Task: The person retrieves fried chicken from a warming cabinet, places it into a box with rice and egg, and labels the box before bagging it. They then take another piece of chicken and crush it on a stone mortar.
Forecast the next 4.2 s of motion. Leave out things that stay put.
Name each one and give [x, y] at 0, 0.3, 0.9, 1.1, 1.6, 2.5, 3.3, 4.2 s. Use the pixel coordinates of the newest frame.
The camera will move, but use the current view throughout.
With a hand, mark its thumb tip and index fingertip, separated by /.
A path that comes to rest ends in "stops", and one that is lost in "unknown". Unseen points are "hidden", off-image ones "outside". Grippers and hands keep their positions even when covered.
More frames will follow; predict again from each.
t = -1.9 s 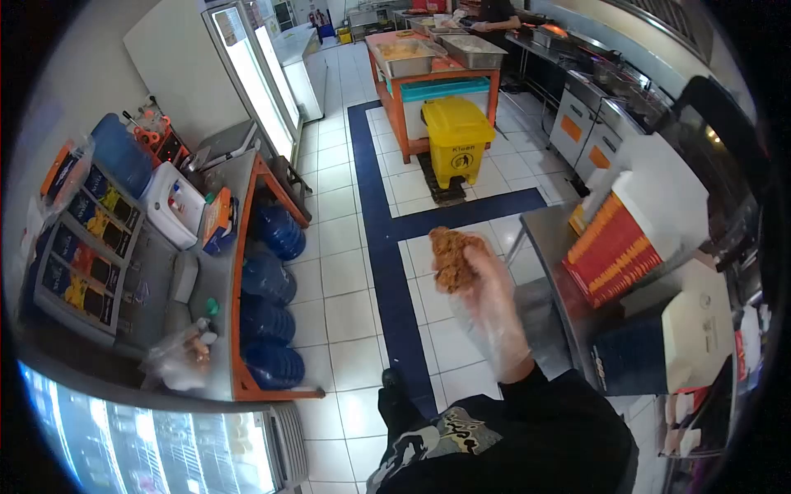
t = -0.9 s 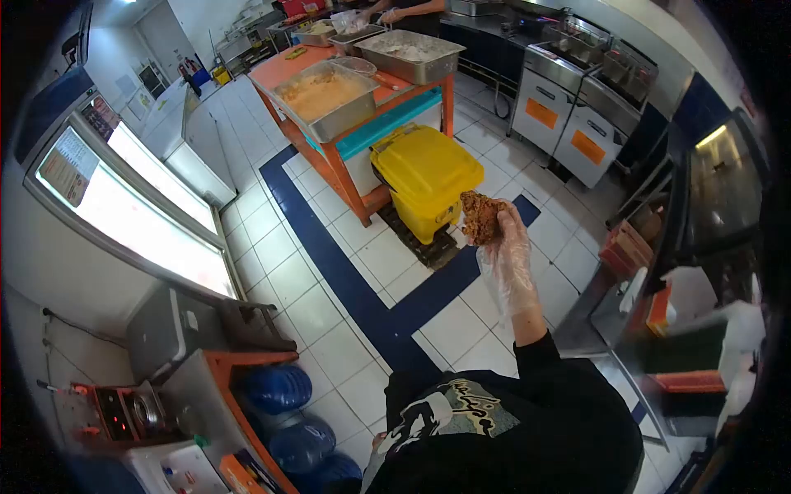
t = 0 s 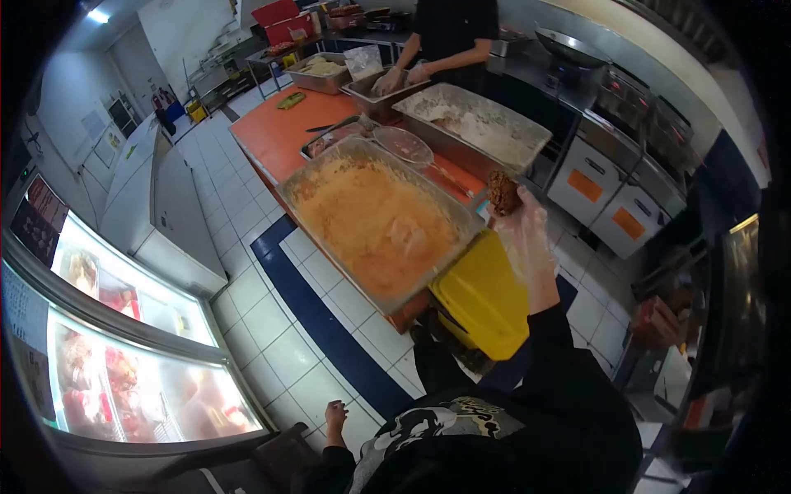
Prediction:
dark brown fried chicken piece: [502, 193] [455, 112] [439, 106] [436, 100] [426, 86] [483, 84] [473, 113] [497, 124]
left hand: [341, 403]/[341, 401] [357, 404]/[358, 406] [344, 392]/[344, 392] [352, 394]/[351, 396] [358, 398]/[357, 399] unknown
right hand: [522, 185]/[509, 180] [471, 104]/[460, 102] [447, 96]/[439, 96] [441, 91]/[437, 91] [429, 75]/[425, 77] [488, 74]/[481, 72] [472, 98]/[472, 100] [503, 116]/[502, 117]

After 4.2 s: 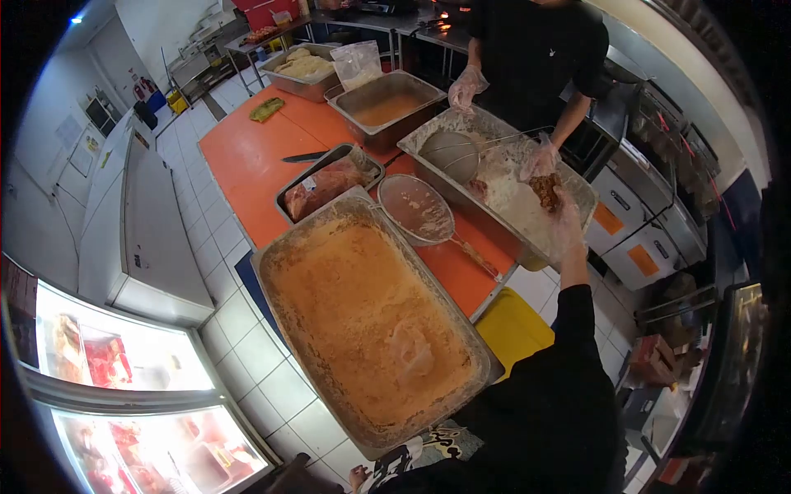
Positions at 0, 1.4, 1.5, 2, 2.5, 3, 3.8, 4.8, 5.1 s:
dark brown fried chicken piece: [545, 191] [556, 196] [556, 194] [537, 99] [537, 99] [537, 99] [537, 99] [535, 210] [572, 371]
right hand: [557, 186]/[552, 182] [569, 190]/[568, 190] [568, 190]/[568, 189] [565, 171]/[559, 172] [552, 275]/[548, 278] [486, 379]/[482, 382] [539, 319]/[539, 326] [548, 195]/[541, 191] [604, 389]/[601, 359]

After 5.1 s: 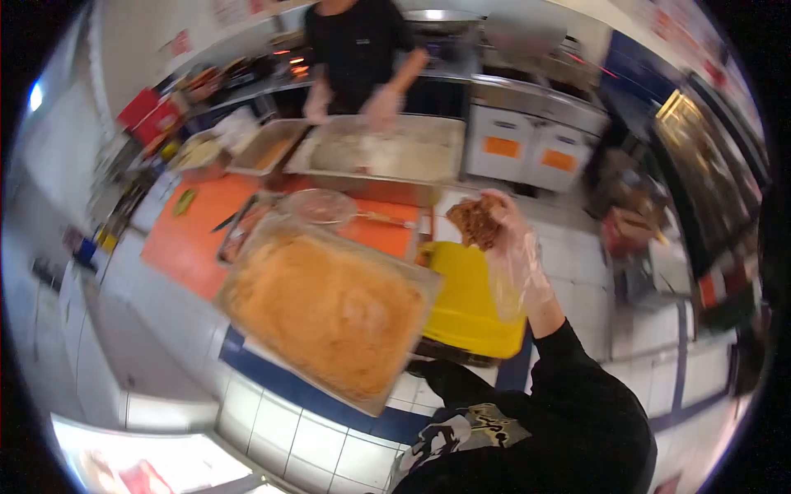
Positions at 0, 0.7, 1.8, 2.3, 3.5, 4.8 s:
dark brown fried chicken piece: [475, 222] [724, 385] hidden [753, 257] [693, 157] hidden
sliding glass cabinet door: hidden hidden hidden [746, 191] [719, 140] [719, 146]
right hand: [499, 206]/[484, 193] [729, 384]/[726, 374] unknown

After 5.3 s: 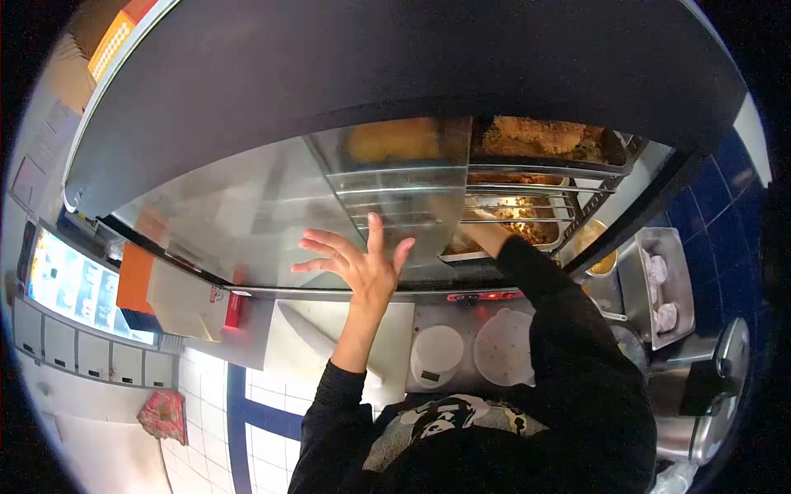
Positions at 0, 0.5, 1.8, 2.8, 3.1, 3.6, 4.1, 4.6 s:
golden fried chicken piece: hidden [544, 291] [601, 367] stops
sliding glass cabinet door: [398, 198] [384, 204] [484, 229] [474, 205] stops
dark stone pestle: hidden hidden [612, 406] [630, 364] [623, 364] [624, 367] [629, 370] [627, 379]
left hand: [414, 240]/[373, 209] [431, 227]/[376, 207] [413, 256]/[358, 233] [386, 228]/[342, 209] [386, 226]/[343, 206] [387, 224]/[347, 207] [389, 231]/[348, 212] [384, 228]/[342, 212]
right hand: [441, 216]/[434, 206] [575, 310]/[558, 305] [607, 416]/[613, 411] [626, 365]/[636, 356] [621, 364]/[634, 354] [619, 370]/[629, 357] [626, 374]/[640, 361] [626, 383]/[636, 374]

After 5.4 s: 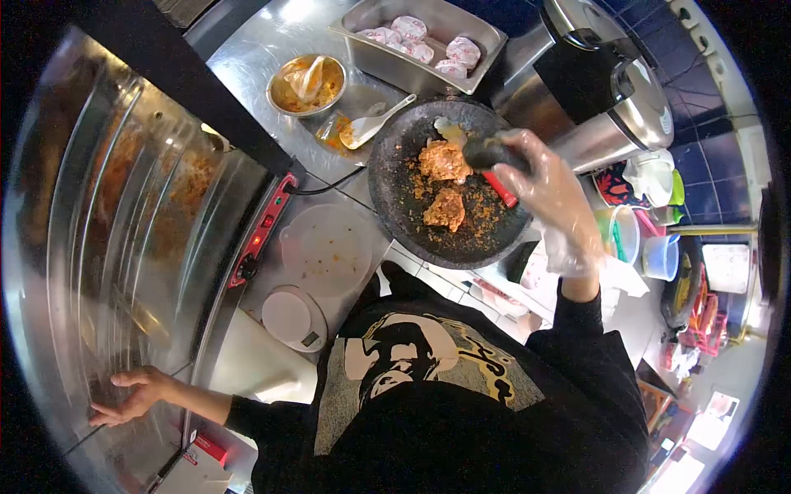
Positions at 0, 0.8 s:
dark stone pestle: [493, 153] [456, 195]
right hand: [499, 168]/[505, 145] [459, 202]/[462, 189]

